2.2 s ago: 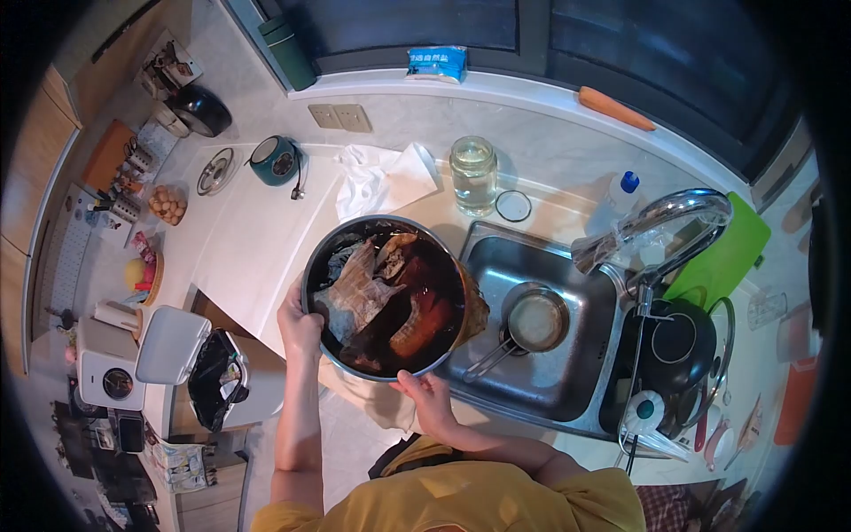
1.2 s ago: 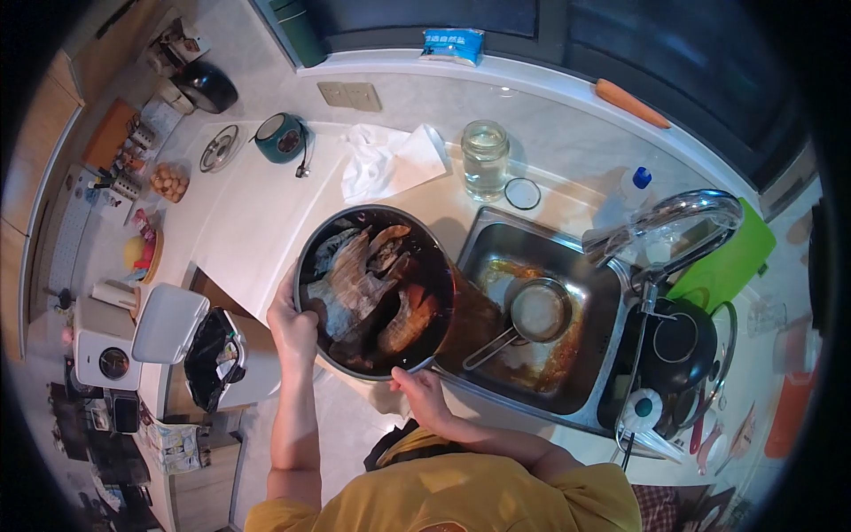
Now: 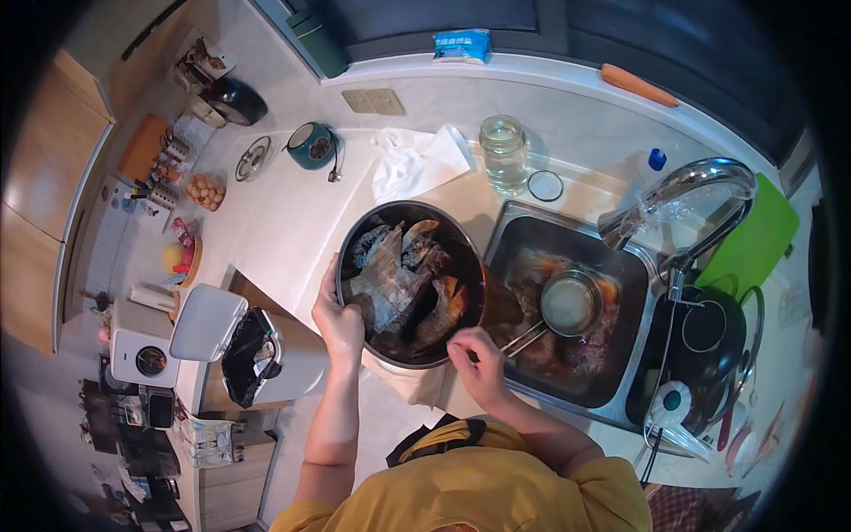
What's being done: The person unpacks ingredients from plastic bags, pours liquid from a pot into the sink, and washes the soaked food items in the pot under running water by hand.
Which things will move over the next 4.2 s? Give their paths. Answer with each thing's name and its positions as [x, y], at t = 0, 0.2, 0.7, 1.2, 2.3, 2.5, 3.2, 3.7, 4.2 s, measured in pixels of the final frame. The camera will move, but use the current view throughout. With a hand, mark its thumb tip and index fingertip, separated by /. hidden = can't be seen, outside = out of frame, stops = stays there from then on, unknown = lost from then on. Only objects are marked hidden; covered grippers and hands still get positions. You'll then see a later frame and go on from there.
stainless steel pot: [411, 283] [418, 283] [434, 281] [444, 279] [447, 280] [452, 277] [453, 271] [459, 270] [451, 275]
left hand: [353, 306]/[340, 256] [360, 304]/[347, 252] [378, 298]/[370, 246] [389, 291]/[379, 240] [417, 288]/[411, 237] [428, 286]/[428, 236] [470, 281]/[477, 234] [489, 286]/[505, 244] [462, 293]/[478, 244]
right hand: [451, 346]/[454, 344] [418, 352]/[428, 310] unknown

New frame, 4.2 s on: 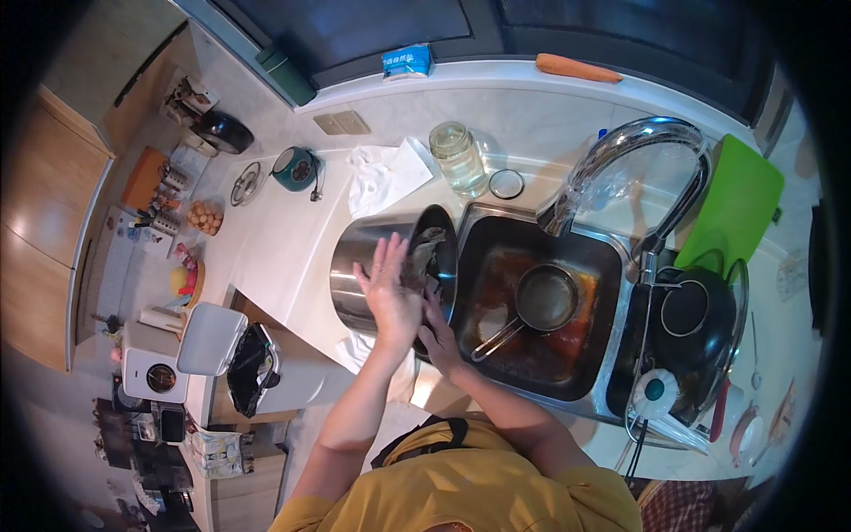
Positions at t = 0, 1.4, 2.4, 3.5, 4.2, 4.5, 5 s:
stainless steel pot: [394, 274] [526, 295] [543, 295] stops
large flat piece of dried meat: [422, 262] [422, 262] [422, 262] [538, 302] [511, 288] [512, 290] [527, 301]
left hand: [400, 288]/[406, 243] [474, 306]/[473, 268] [439, 321]/[440, 303] [397, 328]/[398, 312] [396, 328]/[396, 313] [395, 328]/[397, 312] [400, 333]/[381, 320]
right hand: [418, 327]/[422, 296] [588, 309]/[593, 293] [633, 282]/[653, 292] [543, 313]/[541, 304] [517, 320]/[524, 319] [522, 317]/[523, 317] [542, 304]/[543, 282]

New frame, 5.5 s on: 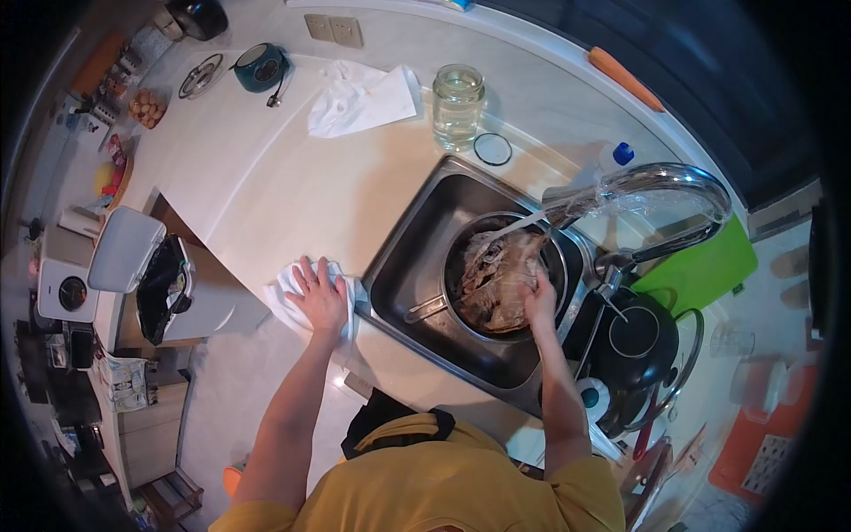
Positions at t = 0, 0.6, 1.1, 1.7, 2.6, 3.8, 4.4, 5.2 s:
large flat piece of dried meat: [508, 278] [465, 254] [460, 255] [522, 282] [577, 270] [561, 274] [547, 279] [513, 267]
brown bony piece of dried meat: hidden hidden hidden [482, 270] [497, 273] [496, 282] [501, 285] [512, 275]
left hand: [337, 279]/[320, 261] [338, 278]/[321, 260] [338, 279]/[322, 261] [441, 296]/[433, 272] [489, 287]/[483, 276] [500, 313]/[501, 315] [473, 285]/[466, 262] [486, 341]/[490, 311]
right hand: [520, 282]/[528, 262] [461, 274]/[460, 250] [453, 285]/[462, 256] [528, 305]/[545, 269] [580, 287]/[596, 256] [559, 283]/[579, 256] [551, 287]/[565, 257] [514, 273]/[529, 246]

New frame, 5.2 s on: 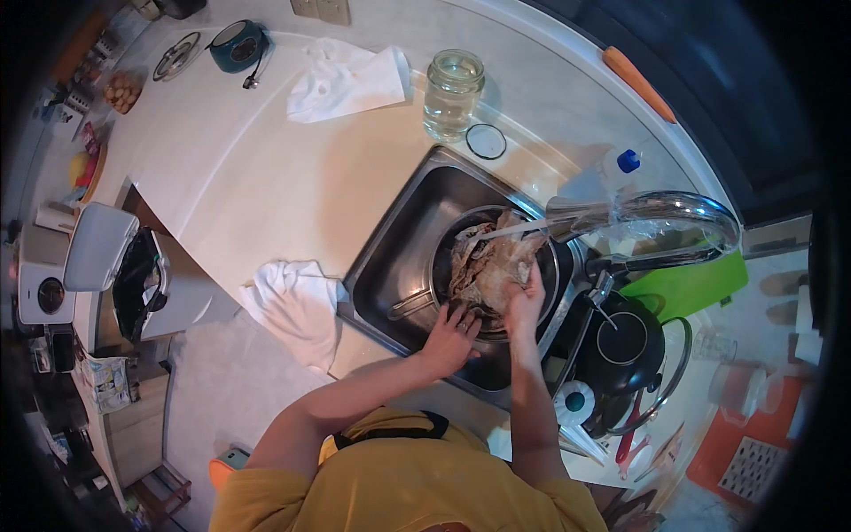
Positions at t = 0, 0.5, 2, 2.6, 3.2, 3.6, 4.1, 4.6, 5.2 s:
large flat piece of dried meat: [503, 269] [468, 277] [414, 242] [422, 268] [466, 275] [458, 267] [457, 273] [476, 279] [459, 264]
left hand: [474, 347]/[479, 317] [458, 314]/[477, 259] [393, 242]/[397, 212] [400, 267]/[402, 242] [447, 286]/[451, 260] [462, 286]/[457, 267] [460, 268]/[468, 267] [473, 272]/[472, 252] [450, 310]/[437, 295]
right hand: [506, 279]/[523, 251] [469, 294]/[475, 276] [467, 301]/[455, 286] [466, 306]/[457, 303] [481, 307]/[476, 305] [484, 306]/[480, 306] [493, 299]/[491, 299] [486, 305]/[483, 305] [472, 297]/[466, 295]

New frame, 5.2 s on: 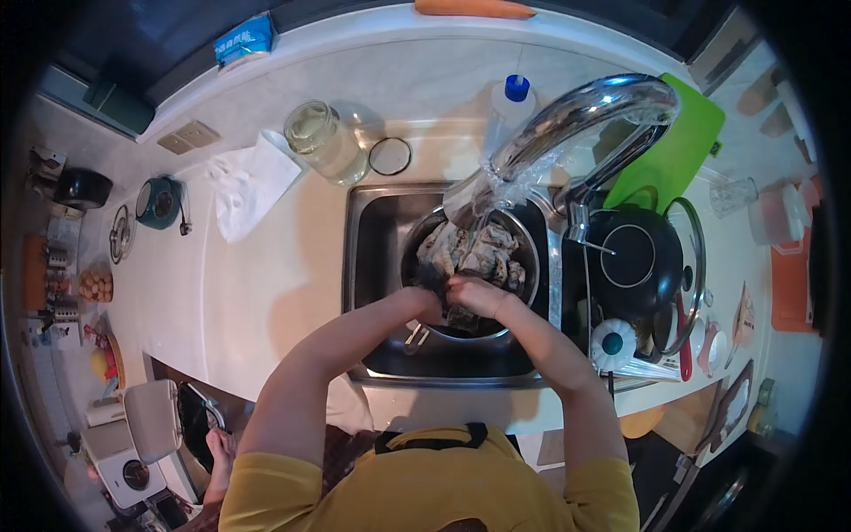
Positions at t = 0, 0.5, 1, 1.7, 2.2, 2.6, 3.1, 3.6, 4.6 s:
stainless steel pot: [471, 271] [471, 271] [470, 273] [470, 271] [464, 273] [461, 277] [458, 280] [453, 259] [453, 262]
brown bony piece of dried meat: [476, 254] [475, 255] [481, 264] [465, 273] [463, 286] [456, 286] [459, 282] [452, 261] [469, 252]
left hand: [445, 325]/[430, 317] [444, 308]/[446, 264] [420, 276]/[425, 254] [413, 238]/[426, 218] [405, 245]/[415, 221] [399, 254]/[407, 231] [392, 282]/[386, 256] [395, 289]/[383, 265] [404, 301]/[382, 279]
right hand: [458, 303]/[453, 304] [449, 302]/[437, 286] [477, 318]/[470, 310] [462, 279]/[468, 230] [451, 275]/[446, 231] [447, 275]/[435, 233] [468, 277]/[452, 245] [463, 270]/[432, 241] [430, 288]/[408, 271]

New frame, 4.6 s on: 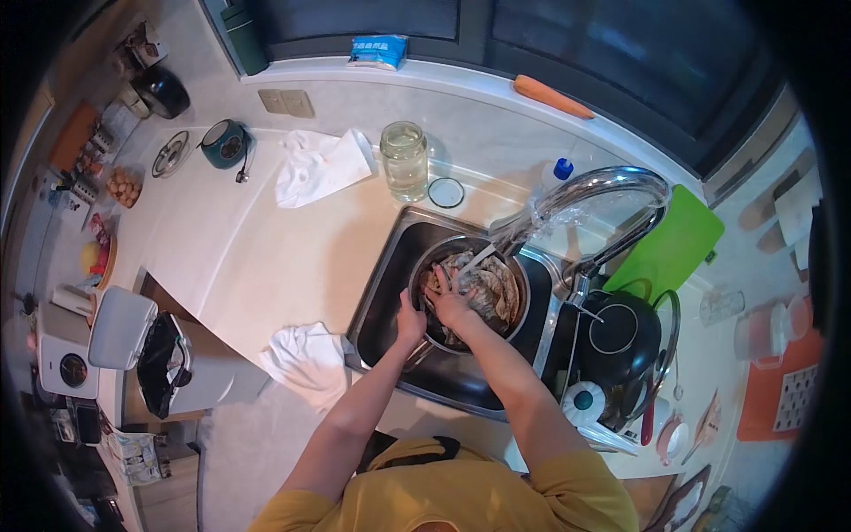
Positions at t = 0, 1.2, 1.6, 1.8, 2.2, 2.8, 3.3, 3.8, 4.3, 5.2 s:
left hand: [418, 311]/[406, 286] [428, 321]/[407, 296] [424, 312]/[408, 288] [427, 313]/[406, 282] [426, 308]/[403, 279] [422, 312]/[404, 278] [425, 311]/[414, 285] [427, 315]/[410, 276] [451, 330]/[445, 323] [456, 298]/[465, 289]
right hand: [441, 309]/[427, 289] [439, 310]/[426, 286] [455, 321]/[445, 306] [438, 298]/[430, 285] [432, 296]/[430, 280] [442, 315]/[438, 311] [457, 315]/[455, 299] [452, 301]/[459, 299] [466, 302]/[462, 295] [508, 302]/[510, 284]

